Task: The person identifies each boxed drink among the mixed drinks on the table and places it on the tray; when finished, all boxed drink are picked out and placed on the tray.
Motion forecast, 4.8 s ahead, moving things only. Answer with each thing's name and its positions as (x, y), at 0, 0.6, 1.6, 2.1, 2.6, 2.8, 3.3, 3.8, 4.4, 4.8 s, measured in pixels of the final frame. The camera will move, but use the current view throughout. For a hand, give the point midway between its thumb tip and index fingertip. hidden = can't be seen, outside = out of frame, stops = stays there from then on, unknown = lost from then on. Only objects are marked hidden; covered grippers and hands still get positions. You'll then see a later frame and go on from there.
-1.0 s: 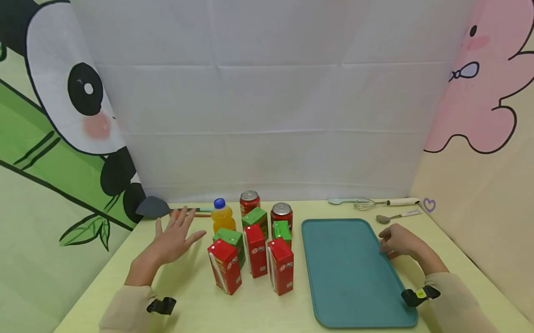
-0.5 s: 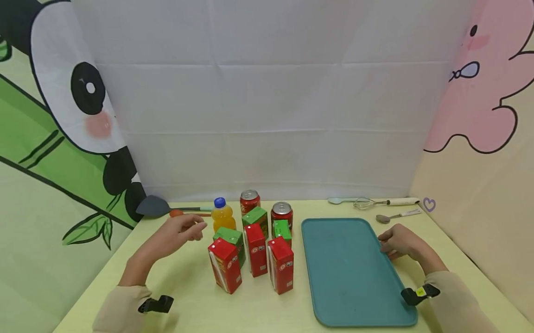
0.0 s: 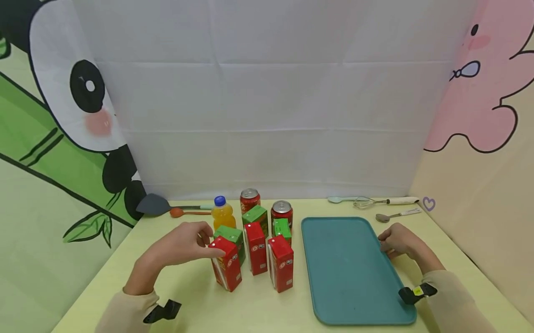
red drink carton: (226, 264) (228, 264) (228, 264) (228, 263) (228, 265) (227, 265) (228, 253) (240, 239) (263, 214) (290, 211)
left hand: (211, 246) (219, 254) (218, 251) (221, 253) (220, 254) (221, 253) (220, 240) (229, 224) (252, 200) (283, 196)

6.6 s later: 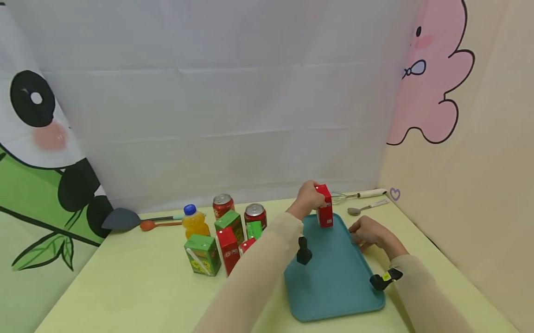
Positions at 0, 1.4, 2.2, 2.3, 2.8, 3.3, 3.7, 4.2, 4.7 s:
red drink carton: (247, 247) (247, 247) (247, 247) (247, 247) (247, 247) (247, 247) (247, 247) (244, 263) (247, 263)
left hand: (316, 194) (323, 193) (324, 195) (324, 195) (341, 210) (292, 223) (250, 230) (250, 243) (256, 245)

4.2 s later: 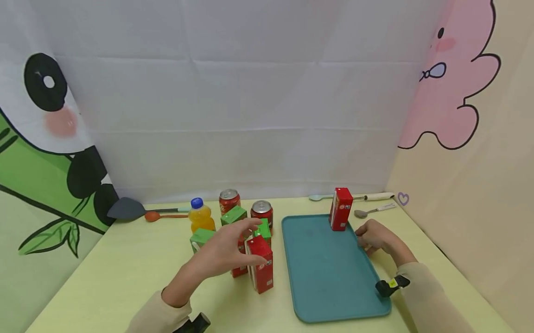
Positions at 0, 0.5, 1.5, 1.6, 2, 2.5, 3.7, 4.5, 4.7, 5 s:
red drink carton: (260, 265) (261, 265) (269, 267) (269, 267) (274, 268) (274, 268) (312, 233) (319, 212) stops
left hand: (257, 241) (263, 243) (268, 249) (267, 250) (270, 257) (271, 258) (307, 220) (312, 196) stops

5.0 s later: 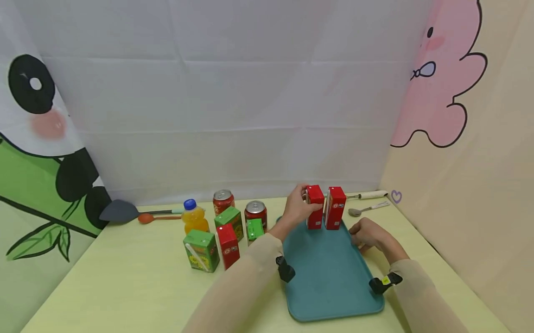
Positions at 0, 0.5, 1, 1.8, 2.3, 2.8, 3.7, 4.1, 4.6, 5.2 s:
left hand: (307, 193) (308, 197) (312, 195) (313, 195) (314, 195) (310, 188) (313, 181) (301, 188) (270, 194) (232, 208)

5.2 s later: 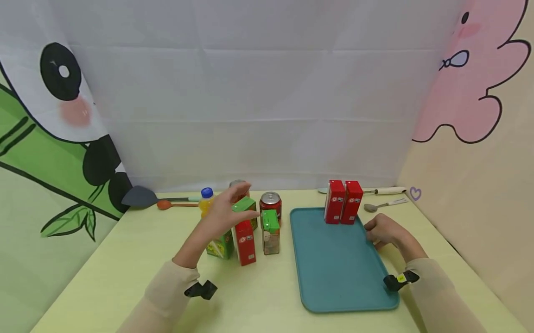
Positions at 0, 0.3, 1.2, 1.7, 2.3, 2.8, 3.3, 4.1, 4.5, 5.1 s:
red drink carton: (244, 241) (244, 241) (244, 239) (244, 238) (252, 242) (253, 242) (253, 242) (254, 244) (257, 247) (263, 240)
left hand: (248, 199) (242, 208) (241, 219) (244, 222) (250, 230) (251, 231) (249, 236) (249, 240) (252, 236) (257, 225)

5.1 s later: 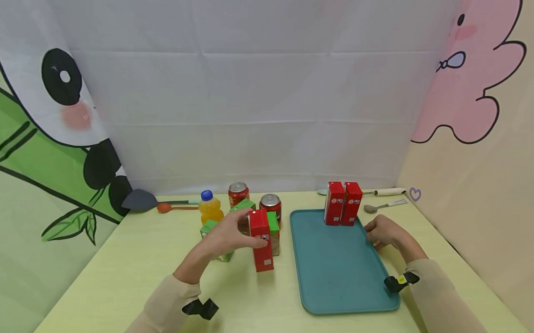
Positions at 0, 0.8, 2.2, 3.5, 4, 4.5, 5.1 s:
red drink carton: (261, 240) (276, 240) (313, 215) (315, 205) stops
left hand: (257, 227) (270, 228) (306, 201) (304, 192) (305, 191) (301, 191) (306, 189)

